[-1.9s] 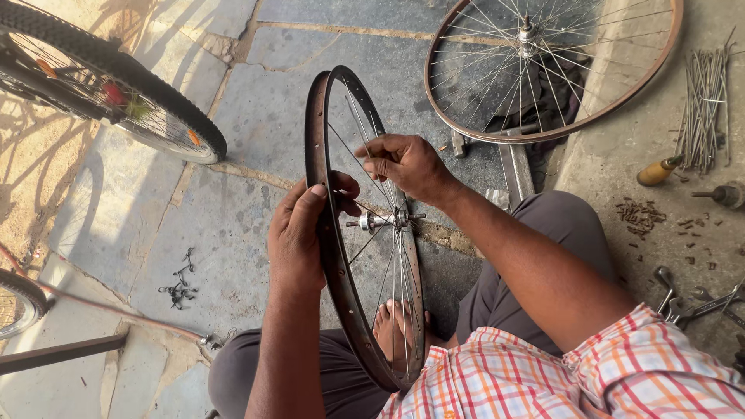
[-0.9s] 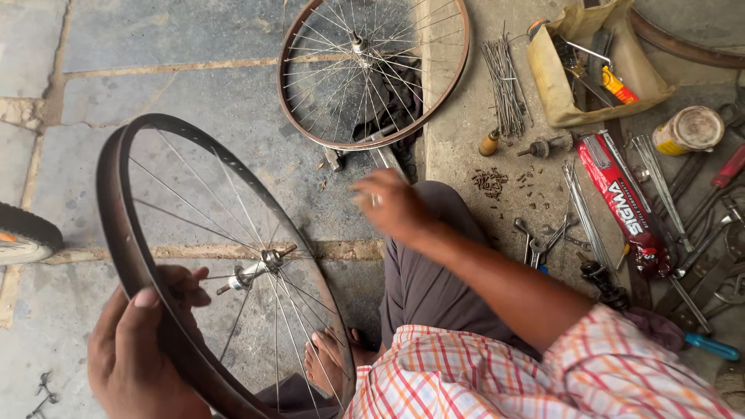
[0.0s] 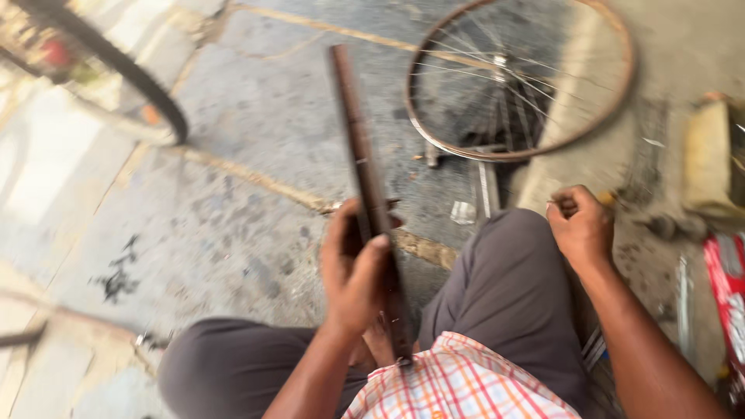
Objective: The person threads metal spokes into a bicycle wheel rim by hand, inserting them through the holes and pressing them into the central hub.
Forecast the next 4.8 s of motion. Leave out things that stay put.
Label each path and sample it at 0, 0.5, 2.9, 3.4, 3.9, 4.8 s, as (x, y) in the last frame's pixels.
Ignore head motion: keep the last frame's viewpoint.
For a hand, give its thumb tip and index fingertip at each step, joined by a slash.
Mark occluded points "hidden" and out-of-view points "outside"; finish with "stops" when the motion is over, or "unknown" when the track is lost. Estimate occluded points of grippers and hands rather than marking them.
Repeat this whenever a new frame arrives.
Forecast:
partly laced rusty bicycle wheel: (370, 209) (331, 224) (371, 157) (357, 198) (346, 216) (348, 218)
small metal spoke nipple: (552, 201) (356, 213) hidden hidden hidden hidden
left hand: (383, 241)/(370, 203) (369, 250)/(364, 212) unknown
right hand: (548, 205)/(556, 197) (364, 214)/(361, 201) (402, 185)/(397, 174) (415, 211)/(398, 191) (400, 238)/(383, 214) (394, 237)/(378, 213)

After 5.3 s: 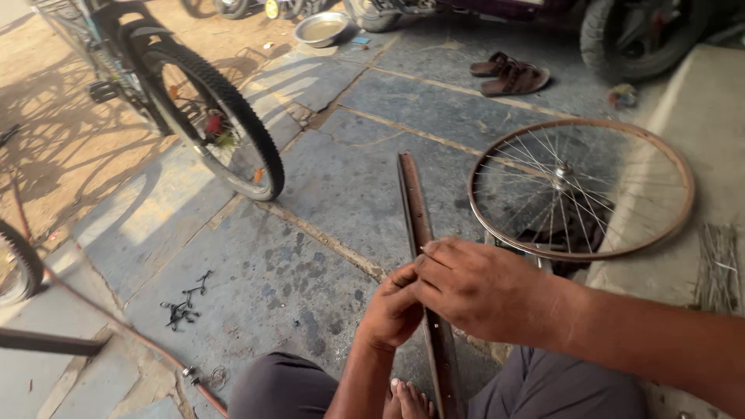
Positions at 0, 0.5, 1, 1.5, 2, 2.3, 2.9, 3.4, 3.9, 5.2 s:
partly laced rusty bicycle wheel: (428, 285) (443, 300) (421, 271) (438, 268) (445, 276) (450, 274) (447, 291) (424, 298) (417, 299) (405, 316)
small metal spoke nipple: hidden hidden hidden hidden hidden hidden (538, 261) (449, 289) (441, 288) hidden
left hand: (419, 278)/(430, 264) (385, 180)/(395, 197) (382, 217)/(392, 226) (394, 272)/(396, 278) (421, 315)/(409, 283) (423, 299)/(421, 280) (456, 305)/(456, 282) (454, 315)/(456, 289) (449, 317)/(451, 288) (433, 312)/(435, 286)
right hand: (438, 299)/(428, 288) (442, 362)/(436, 328) (659, 372)/(660, 364) (652, 366)/(653, 353) (650, 363)/(653, 351) (646, 370)/(655, 365) (553, 278)/(554, 266) (455, 291)/(453, 278) (447, 294)/(447, 280) (438, 303)/(435, 286)

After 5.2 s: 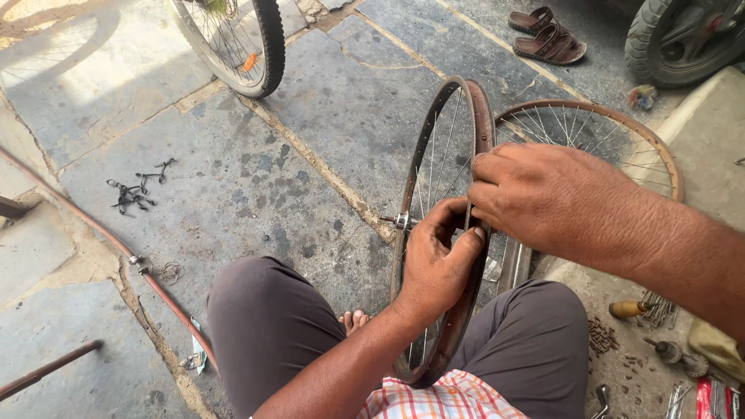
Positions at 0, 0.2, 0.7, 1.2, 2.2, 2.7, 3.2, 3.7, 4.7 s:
partly laced rusty bicycle wheel: (442, 230) (444, 232) (439, 240) (440, 242) (441, 239) (437, 236) (449, 221) (436, 214) (433, 212)
left hand: (475, 233)/(481, 207) (464, 217)/(478, 203) (472, 230)/(483, 223) (467, 231)/(477, 216) (470, 224)/(489, 213) (462, 219)/(481, 206) (450, 199)/(461, 193) (476, 223)/(465, 201) (405, 231)/(389, 203)
right hand: (491, 223)/(492, 204) (485, 230)/(490, 206) (483, 240)/(468, 211) (487, 240)/(467, 207) (485, 243)/(481, 218) (497, 240)/(483, 219) (502, 194)/(504, 179) (439, 187)/(440, 193) (405, 219)/(418, 191)

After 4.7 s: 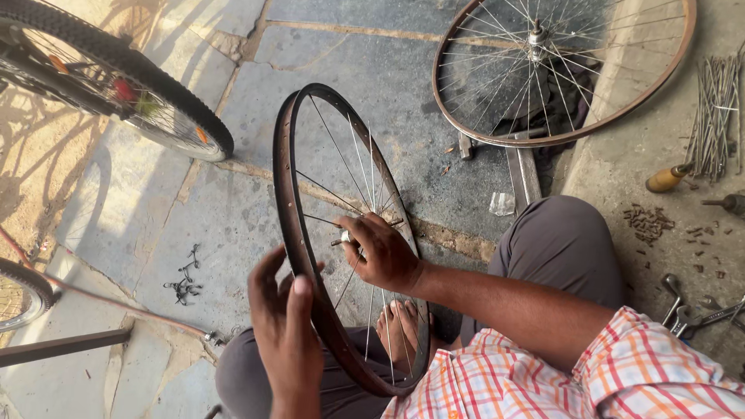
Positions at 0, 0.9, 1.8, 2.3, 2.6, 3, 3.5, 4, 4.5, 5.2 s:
partly laced rusty bicycle wheel: (352, 239) (362, 243) (367, 238) (370, 219) (358, 213) (376, 204) (360, 230) (344, 256) (334, 261) (334, 269)
left hand: (302, 292)/(294, 263) (315, 231)/(333, 220) (311, 233)/(339, 236) (315, 238)/(325, 240) (327, 271)/(323, 240) (353, 239)/(351, 221) (374, 245)/(361, 223) (387, 269)/(375, 245) (387, 272)/(376, 246) (384, 276)/(371, 247)
right hand: (345, 248)/(337, 222) (363, 194)/(358, 176) (339, 182)/(342, 167) (637, 205)/(639, 198) (641, 233)/(645, 219) (653, 212)/(654, 209) (547, 197)/(542, 190) (385, 248)/(372, 233) (374, 253)/(362, 240) (367, 264)/(355, 248)

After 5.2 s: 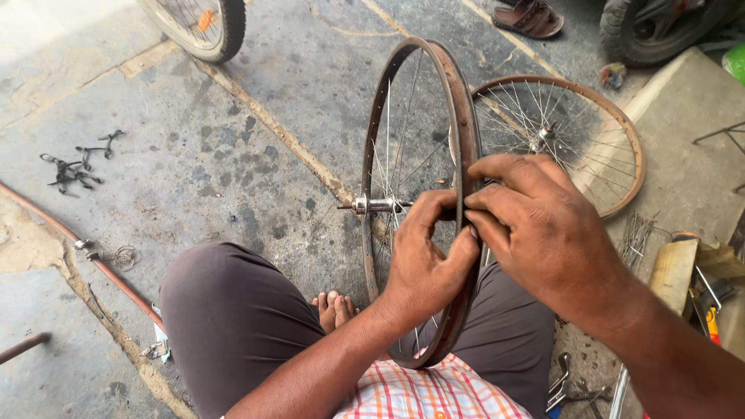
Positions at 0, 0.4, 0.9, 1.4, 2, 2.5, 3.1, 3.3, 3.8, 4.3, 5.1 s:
partly laced rusty bicycle wheel: (421, 204) (421, 217) (408, 224) (413, 218) (413, 211) (427, 210) (477, 218) (450, 220) (439, 193) (479, 187) (452, 207)
left hand: (470, 232)/(465, 201) (450, 224)/(458, 209) (449, 222)/(450, 211) (453, 215)/(457, 206) (452, 204)/(465, 195) (461, 198)/(470, 192) (390, 80)/(394, 97) (414, 47)/(414, 78) (421, 105)/(436, 116) (450, 207)/(451, 201) (469, 236)/(469, 219)
right hand: (472, 212)/(476, 191) (479, 228)/(467, 210) (480, 229)/(471, 215) (471, 225)/(475, 209) (465, 225)/(463, 204) (473, 223)/(474, 203) (477, 213)/(473, 196) (465, 232)/(465, 221) (557, 281)/(563, 273) (596, 321)/(598, 313) (564, 229)/(572, 213)

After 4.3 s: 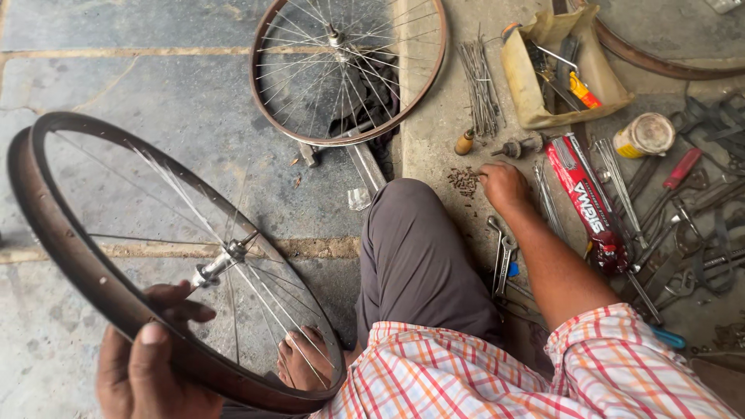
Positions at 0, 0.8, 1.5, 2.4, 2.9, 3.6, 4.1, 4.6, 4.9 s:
partly laced rusty bicycle wheel: (184, 263) (135, 345) (91, 390) (131, 410) (132, 412) (142, 404) (142, 406) (146, 400) (141, 407)
small metal spoke nipple: hidden (220, 281) (90, 410) hidden hidden hidden hidden hidden hidden
left hand: (154, 327)/(166, 306) (170, 359)/(166, 334) (166, 368)/(150, 340) (169, 366)/(181, 343) (157, 374)/(165, 337) (168, 356)/(185, 310) (166, 357)/(178, 322) (172, 351)/(190, 310) (159, 365)/(176, 322)
right hand: (481, 177)/(479, 169) (237, 277)/(220, 266) (104, 407)/(77, 396) outside (129, 416)/(76, 414) outside (136, 417)/outside (138, 415)/(105, 416) (140, 412)/(105, 414)

